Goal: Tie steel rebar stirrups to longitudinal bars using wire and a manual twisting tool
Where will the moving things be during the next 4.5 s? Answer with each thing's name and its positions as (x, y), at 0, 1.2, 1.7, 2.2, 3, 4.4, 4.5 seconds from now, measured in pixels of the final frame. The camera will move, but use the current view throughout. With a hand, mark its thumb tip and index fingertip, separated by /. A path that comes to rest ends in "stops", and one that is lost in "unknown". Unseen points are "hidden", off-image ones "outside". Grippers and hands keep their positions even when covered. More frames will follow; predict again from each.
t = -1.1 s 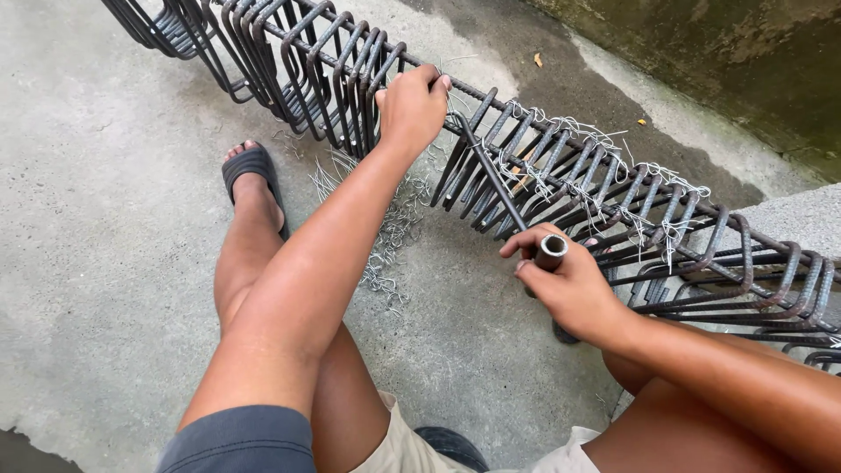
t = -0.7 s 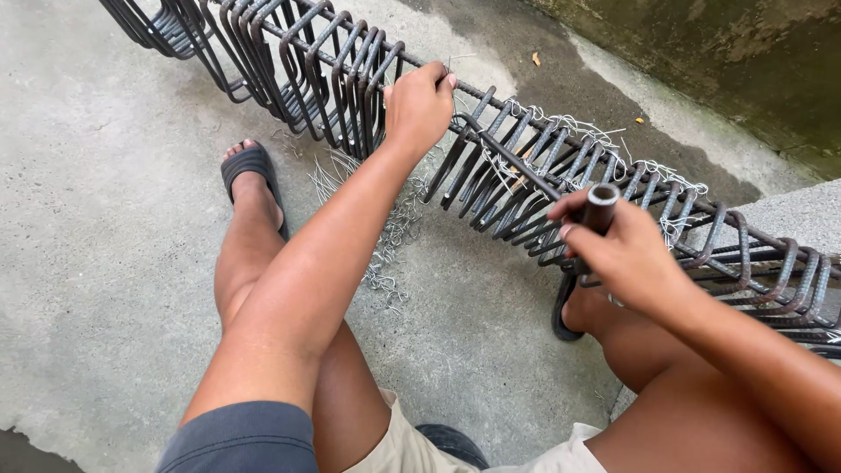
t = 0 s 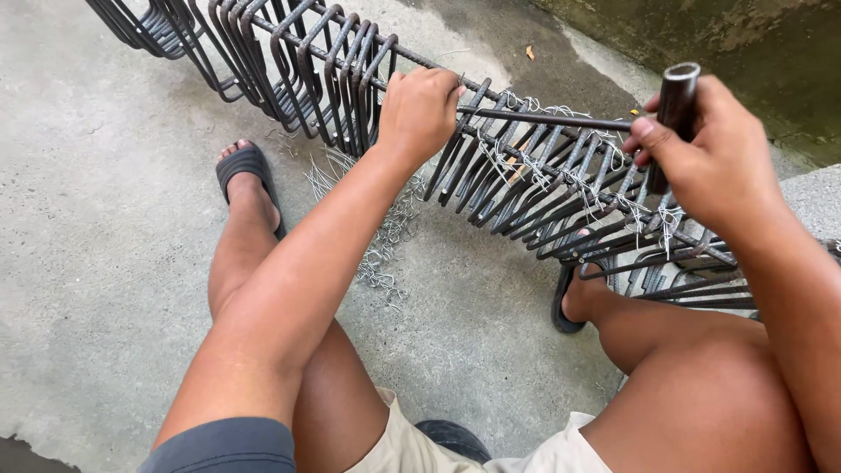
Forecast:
T-handled steel twisting tool: (578, 122) hidden hidden hidden (393, 173) (441, 213) (437, 216)
thin silver tie wire: (461, 116) hidden hidden hidden (466, 138) stops
left hand: (458, 84)/(456, 92) (463, 95)/(462, 103) (458, 104)/(460, 103) (469, 121)/(465, 129) (482, 375)/(478, 373) (486, 71)/(491, 90) (484, 72)/(491, 91)

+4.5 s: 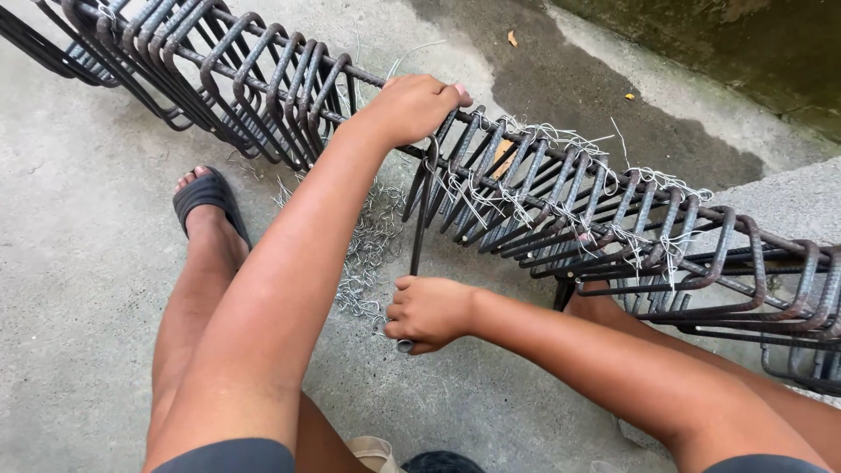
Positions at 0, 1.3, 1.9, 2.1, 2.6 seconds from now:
T-handled steel twisting tool: (419, 243) (481, 280) (621, 277) (624, 255) (619, 254)
left hand: (454, 88)/(466, 104) outside (430, 191)/(473, 94) (439, 182)/(475, 90) (431, 167)/(463, 80)
right hand: (411, 350)/(401, 327) (379, 340)/(389, 330) (636, 288)/(655, 277) (631, 268)/(665, 260) (619, 269)/(626, 257)

